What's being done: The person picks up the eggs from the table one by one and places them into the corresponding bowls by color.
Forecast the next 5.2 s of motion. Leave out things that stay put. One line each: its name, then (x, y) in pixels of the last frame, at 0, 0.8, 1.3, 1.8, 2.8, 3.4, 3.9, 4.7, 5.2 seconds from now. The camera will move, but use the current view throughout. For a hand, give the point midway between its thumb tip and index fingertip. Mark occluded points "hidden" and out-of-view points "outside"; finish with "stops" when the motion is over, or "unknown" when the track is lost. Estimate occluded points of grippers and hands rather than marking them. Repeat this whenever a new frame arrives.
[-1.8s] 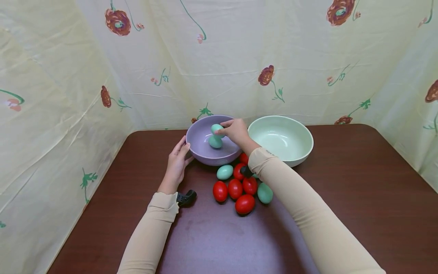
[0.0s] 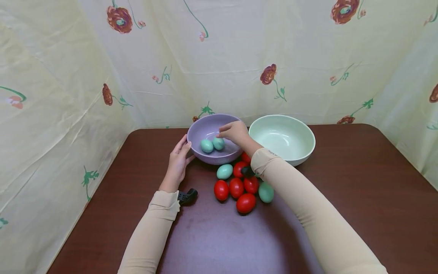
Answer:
right hand: (217, 133) (236, 137) (248, 156) (258, 169) (272, 187) (270, 189) stops

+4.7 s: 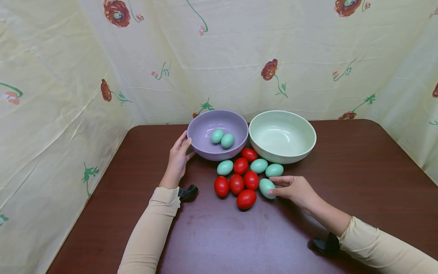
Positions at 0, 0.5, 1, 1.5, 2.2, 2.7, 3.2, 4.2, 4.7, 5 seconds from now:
mint green egg: (268, 189) (269, 187) (267, 180) (260, 176) (252, 158) (245, 151) (239, 139) (225, 138) (219, 136) (216, 136)
right hand: (267, 186) (268, 184) (267, 177) (261, 173) (253, 154) (246, 148) (239, 136) (224, 134) (218, 132) (214, 132)

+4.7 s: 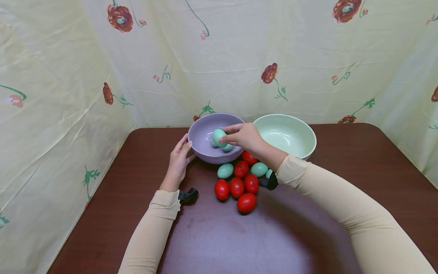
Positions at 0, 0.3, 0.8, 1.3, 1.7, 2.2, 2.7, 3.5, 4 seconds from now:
mint green egg: (220, 138) (216, 138) (212, 139) (208, 141) (207, 143) (207, 146) stops
right hand: (218, 134) (215, 135) (209, 136) (206, 139) (204, 141) (204, 145) (204, 149) stops

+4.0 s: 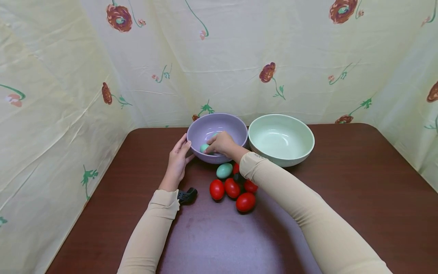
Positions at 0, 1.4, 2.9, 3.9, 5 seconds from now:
right hand: (203, 149) (234, 141) (273, 177) (282, 176) (275, 173)

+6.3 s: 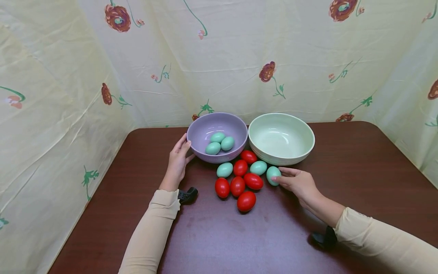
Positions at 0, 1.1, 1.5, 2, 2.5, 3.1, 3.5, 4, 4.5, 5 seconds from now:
mint green egg: (274, 176) (269, 172) (264, 168) (257, 153) (247, 145) (226, 139) (220, 131) (212, 128) (206, 127) (204, 127)
right hand: (274, 173) (270, 168) (266, 164) (259, 149) (247, 141) (226, 134) (220, 127) (211, 125) (205, 124) (203, 125)

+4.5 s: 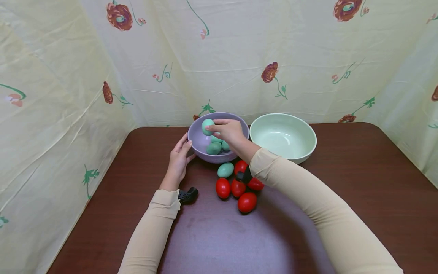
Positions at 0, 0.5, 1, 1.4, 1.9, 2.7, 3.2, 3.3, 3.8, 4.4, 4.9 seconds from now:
mint green egg: (208, 127) (206, 128) (202, 134) (203, 136) (203, 137) (202, 139) (202, 140) (202, 140) (204, 148) (210, 147) (210, 147)
right hand: (207, 124) (205, 125) (200, 132) (200, 134) (201, 134) (199, 137) (198, 138) (198, 138) (199, 140) (209, 136) (232, 154)

